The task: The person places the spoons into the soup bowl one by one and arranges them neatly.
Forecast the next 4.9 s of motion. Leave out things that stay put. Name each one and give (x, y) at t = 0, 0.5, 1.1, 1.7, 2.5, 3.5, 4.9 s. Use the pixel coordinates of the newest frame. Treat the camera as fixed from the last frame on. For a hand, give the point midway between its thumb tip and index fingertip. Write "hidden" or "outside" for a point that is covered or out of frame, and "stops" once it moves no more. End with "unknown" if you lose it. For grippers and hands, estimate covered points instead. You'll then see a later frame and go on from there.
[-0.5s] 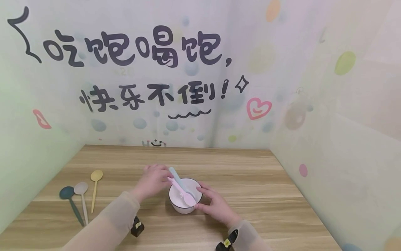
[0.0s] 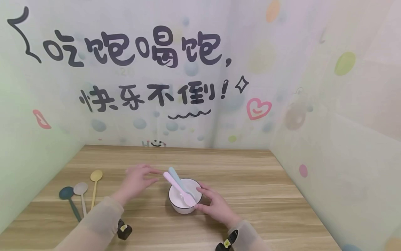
left hand: (159, 176) (143, 175) (133, 177) (120, 183) (100, 183) (95, 188) (99, 193)

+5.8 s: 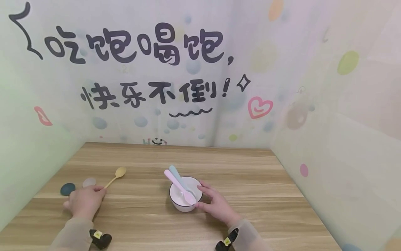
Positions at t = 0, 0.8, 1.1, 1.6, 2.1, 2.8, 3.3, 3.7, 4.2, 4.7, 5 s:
yellow spoon: (110, 183) (121, 176) (126, 173) (132, 171) (141, 172) (152, 177) (158, 181) (163, 183) (166, 186) (170, 187) (172, 188)
left hand: (104, 188) (116, 182) (121, 178) (125, 176) (134, 177) (143, 181) (149, 184) (153, 185) (157, 186) (161, 187) (163, 188)

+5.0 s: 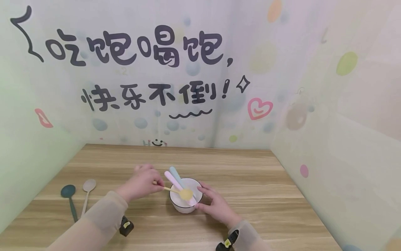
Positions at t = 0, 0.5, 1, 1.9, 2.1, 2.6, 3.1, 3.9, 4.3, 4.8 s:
left hand: (163, 189) (166, 189) (169, 188) (172, 188) (172, 188) (172, 186) (172, 185) (159, 180) (146, 179) (129, 181)

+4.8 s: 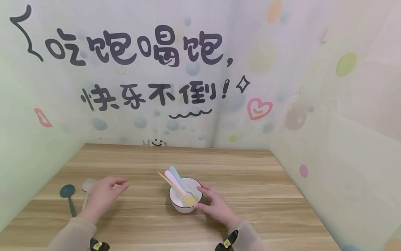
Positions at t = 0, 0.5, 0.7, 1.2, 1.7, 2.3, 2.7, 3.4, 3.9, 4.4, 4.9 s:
beige spoon: (86, 199) (86, 199) (86, 199) (86, 199) (86, 199) (87, 200) (89, 199) (99, 198) (99, 198) (104, 197) (107, 193)
left hand: (129, 181) (111, 182) (102, 182) (87, 187) (86, 194) (89, 201) (91, 201) (99, 200) (99, 204) (100, 204) (102, 197)

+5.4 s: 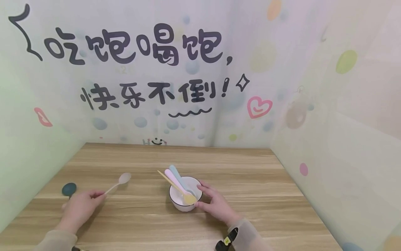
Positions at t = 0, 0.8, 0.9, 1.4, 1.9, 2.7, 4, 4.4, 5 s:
beige spoon: (112, 189) (124, 184) (126, 184) (135, 183) (144, 183) (156, 184) (169, 189) (172, 190) (175, 191)
left hand: (106, 193) (118, 189) (119, 189) (128, 189) (135, 188) (148, 186) (162, 190) (166, 191) (169, 191)

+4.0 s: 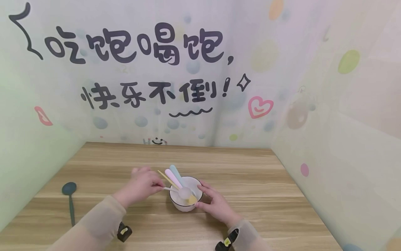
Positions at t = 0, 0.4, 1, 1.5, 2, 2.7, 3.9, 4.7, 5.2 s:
left hand: (163, 190) (166, 191) (170, 191) (171, 191) (171, 189) (171, 186) (170, 183) (167, 180) (160, 178)

